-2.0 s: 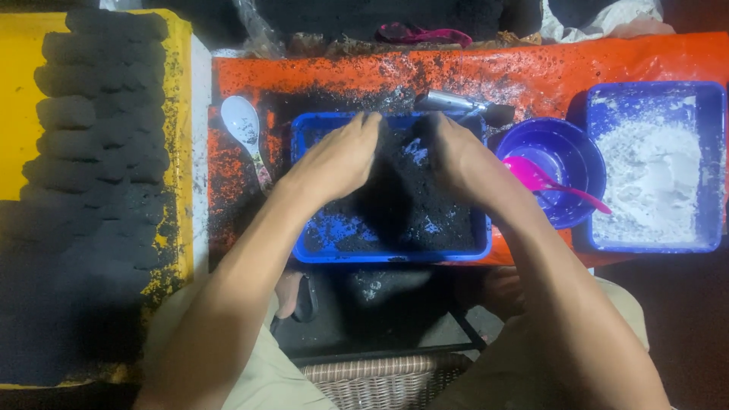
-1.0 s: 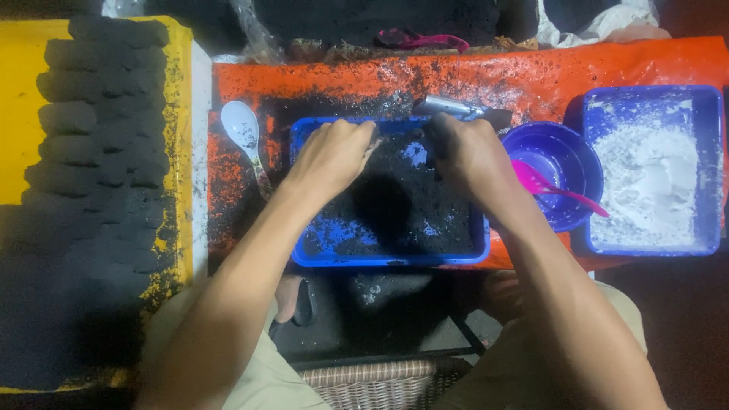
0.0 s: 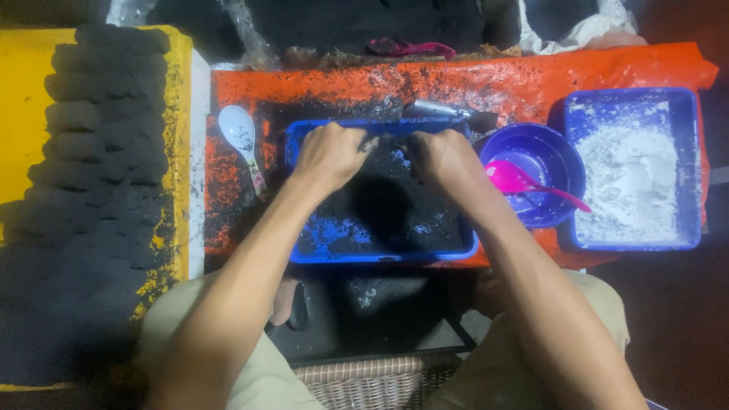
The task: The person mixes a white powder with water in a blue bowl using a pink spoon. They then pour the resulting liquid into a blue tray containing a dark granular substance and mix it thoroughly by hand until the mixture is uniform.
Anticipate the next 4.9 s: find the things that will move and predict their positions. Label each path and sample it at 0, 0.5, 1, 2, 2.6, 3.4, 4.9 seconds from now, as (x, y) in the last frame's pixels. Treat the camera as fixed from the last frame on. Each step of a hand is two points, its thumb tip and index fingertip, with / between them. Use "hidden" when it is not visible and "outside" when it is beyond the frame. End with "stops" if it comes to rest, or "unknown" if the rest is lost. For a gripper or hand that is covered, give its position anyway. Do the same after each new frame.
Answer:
dark granular mixture: (387, 191) (384, 192) (372, 187) (387, 187) (386, 187) (383, 185) (376, 184)
left hand: (364, 148)/(359, 153) (359, 230)/(345, 156) (374, 222)/(371, 152) (343, 171)/(360, 145) (345, 159)/(354, 121) (346, 159)/(357, 120) (344, 151)/(356, 122)
right hand: (414, 159)/(415, 155) (441, 193)/(432, 153) (374, 212)/(369, 154) (414, 167)/(411, 158) (413, 158)/(411, 134) (407, 148)/(403, 137) (409, 143)/(398, 131)

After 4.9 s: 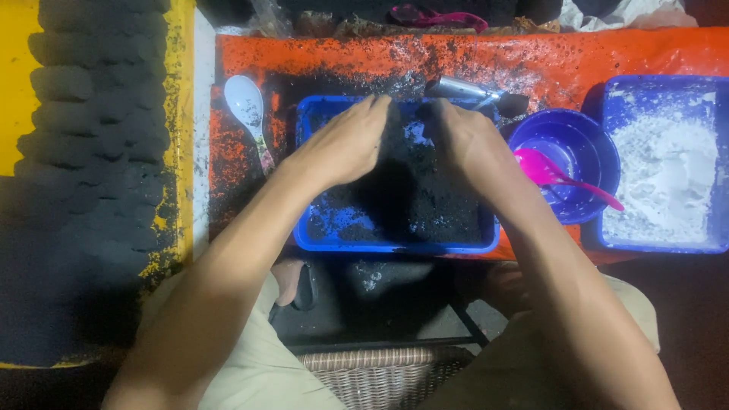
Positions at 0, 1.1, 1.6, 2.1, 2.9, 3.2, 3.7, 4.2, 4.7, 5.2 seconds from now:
dark granular mixture: (401, 175) (408, 186) (405, 192) (396, 187) (392, 180) (392, 187) (391, 181) (389, 175) (406, 175) (405, 173)
left hand: (368, 137)/(382, 102) (383, 144)/(391, 126) (387, 259)/(349, 176) (367, 243)/(361, 173) (328, 239)/(361, 168) (366, 244)/(370, 174) (369, 241)/(374, 163) (368, 211)/(386, 169) (387, 179)/(392, 149) (372, 150)/(381, 135)
right hand: (441, 130)/(429, 116) (428, 133)/(439, 139) (432, 180)/(440, 175) (429, 255)/(437, 169) (435, 240)/(414, 159) (412, 240)/(408, 162) (394, 246)/(405, 157) (403, 203)/(392, 164) (417, 183)/(411, 141) (444, 163)/(434, 138)

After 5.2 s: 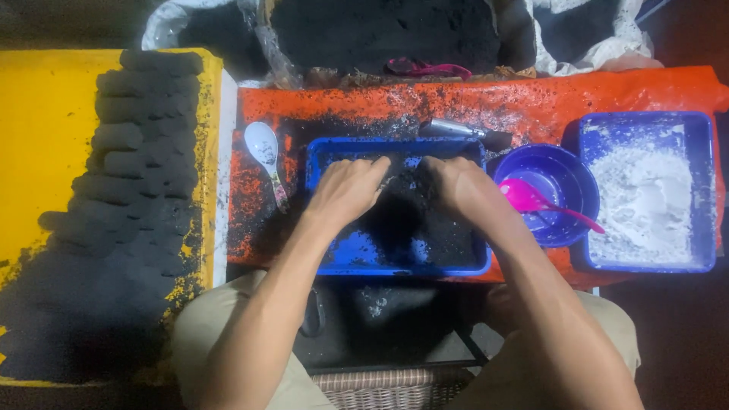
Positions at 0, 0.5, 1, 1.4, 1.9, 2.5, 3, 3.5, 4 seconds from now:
left hand: (373, 187)/(381, 174) (367, 180)/(378, 164) (372, 178)/(381, 157) (372, 167)/(381, 153) (378, 168)/(387, 138) (390, 171)/(386, 172) (375, 165)/(383, 154) (384, 171)/(386, 160) (388, 173)/(387, 149)
right hand: (436, 196)/(426, 175) (439, 172)/(438, 159) (429, 160)/(432, 134) (434, 169)/(436, 159) (435, 153)/(420, 132) (432, 141)/(432, 147) (421, 149)/(425, 149) (436, 148)/(424, 135) (429, 146)/(429, 147)

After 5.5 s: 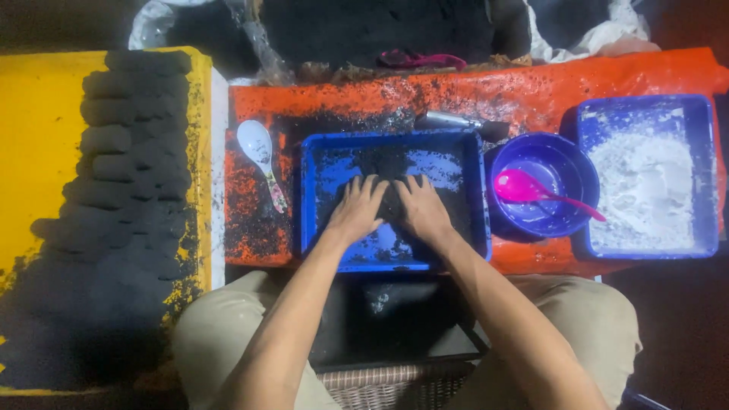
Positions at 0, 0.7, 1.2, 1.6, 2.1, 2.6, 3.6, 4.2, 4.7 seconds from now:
dark granular mixture: (392, 198) (401, 201) (406, 204) (407, 206) (406, 204) (408, 202) (409, 205) (396, 199) (389, 205)
left hand: (381, 223)/(387, 183) (372, 201)/(382, 179) (370, 178)/(387, 154) (374, 172)/(391, 144) (366, 160)/(373, 157) (364, 164)/(384, 151) (377, 163)/(382, 165) (374, 171)/(381, 149) (373, 169)/(373, 175)
right hand: (402, 215)/(394, 181) (425, 187)/(420, 169) (428, 163)/(429, 154) (428, 140)/(421, 135) (431, 136)/(434, 131) (436, 142)/(424, 125) (441, 146)/(426, 129) (420, 222)/(406, 161) (393, 199)/(390, 191)

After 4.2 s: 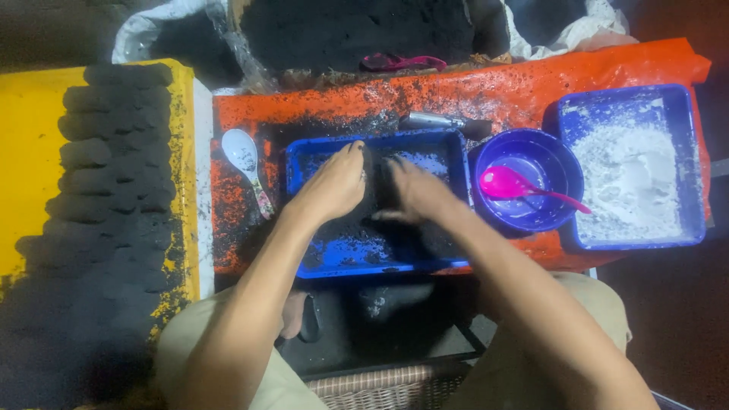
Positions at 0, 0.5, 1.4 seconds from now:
left hand: (354, 172)/(360, 150) (354, 170)/(355, 177) (358, 182)/(353, 176)
right hand: (406, 222)/(389, 161) (381, 201)/(377, 193) (397, 136)/(408, 150)

